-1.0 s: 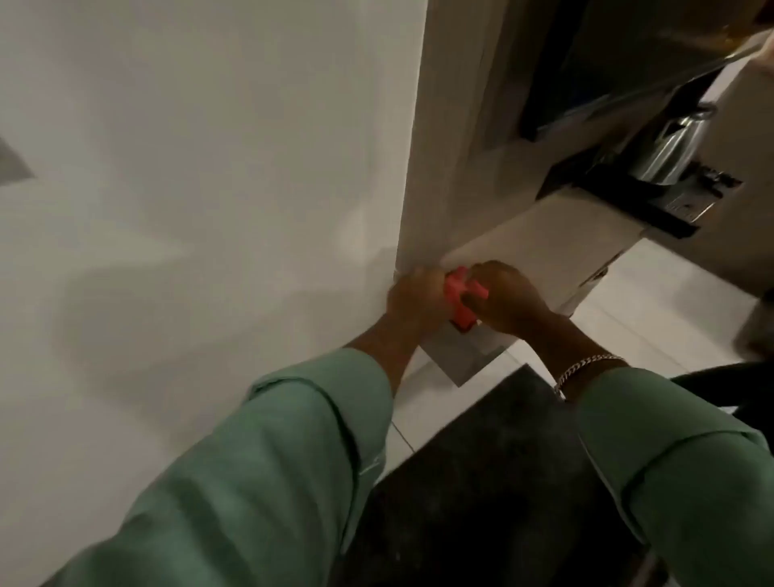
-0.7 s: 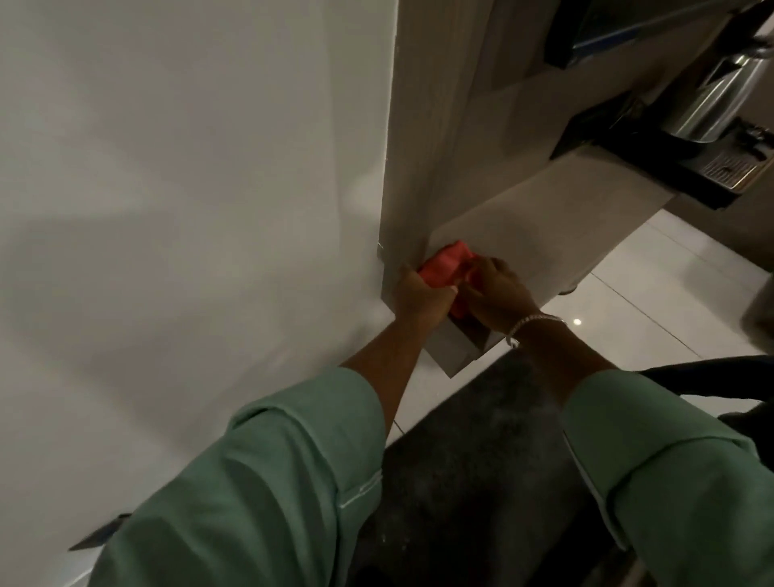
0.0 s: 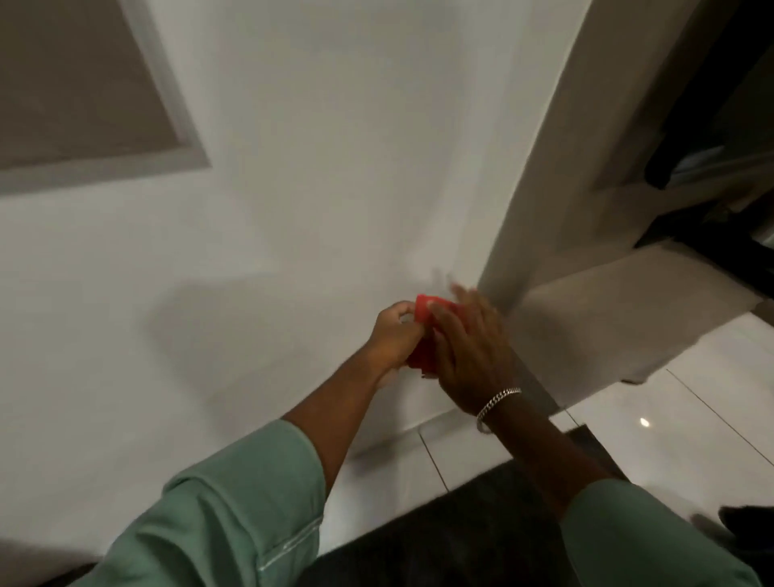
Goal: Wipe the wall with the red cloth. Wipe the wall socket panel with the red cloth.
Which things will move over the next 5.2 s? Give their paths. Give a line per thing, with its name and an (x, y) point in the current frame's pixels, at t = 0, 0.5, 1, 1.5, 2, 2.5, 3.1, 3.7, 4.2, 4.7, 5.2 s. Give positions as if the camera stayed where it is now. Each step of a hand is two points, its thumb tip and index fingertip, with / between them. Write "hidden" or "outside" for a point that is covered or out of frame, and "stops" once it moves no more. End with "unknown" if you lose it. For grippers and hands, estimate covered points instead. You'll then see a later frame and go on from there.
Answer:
red cloth: (432, 332) (57, 212) outside outside outside outside outside outside outside outside outside
left hand: (432, 323)/(433, 317) outside/(33, 155) unknown
right hand: (435, 333)/(434, 306) (39, 265)/outside unknown

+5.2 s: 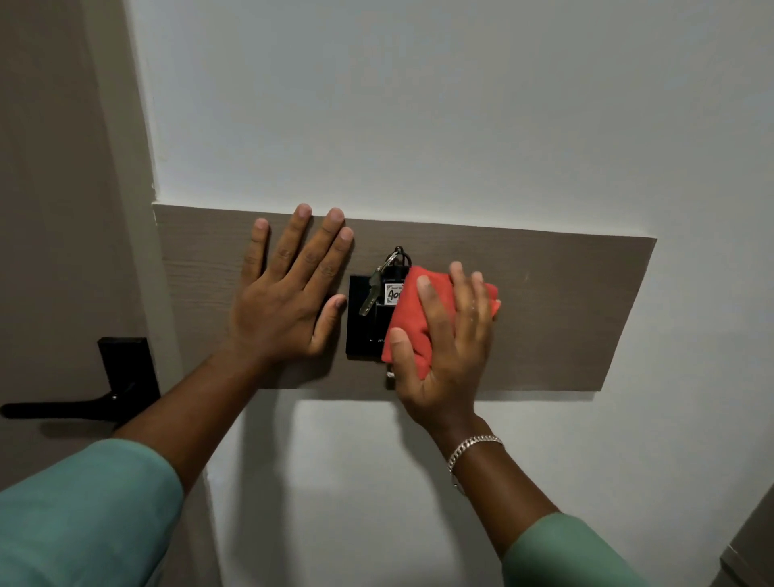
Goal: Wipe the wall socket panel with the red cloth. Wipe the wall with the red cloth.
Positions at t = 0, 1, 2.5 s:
red cloth: (435, 317) (470, 319) outside
left hand: (339, 288)/(340, 224) (348, 298)/(338, 232) outside
right hand: (400, 322)/(425, 274) (460, 333)/(451, 285) outside

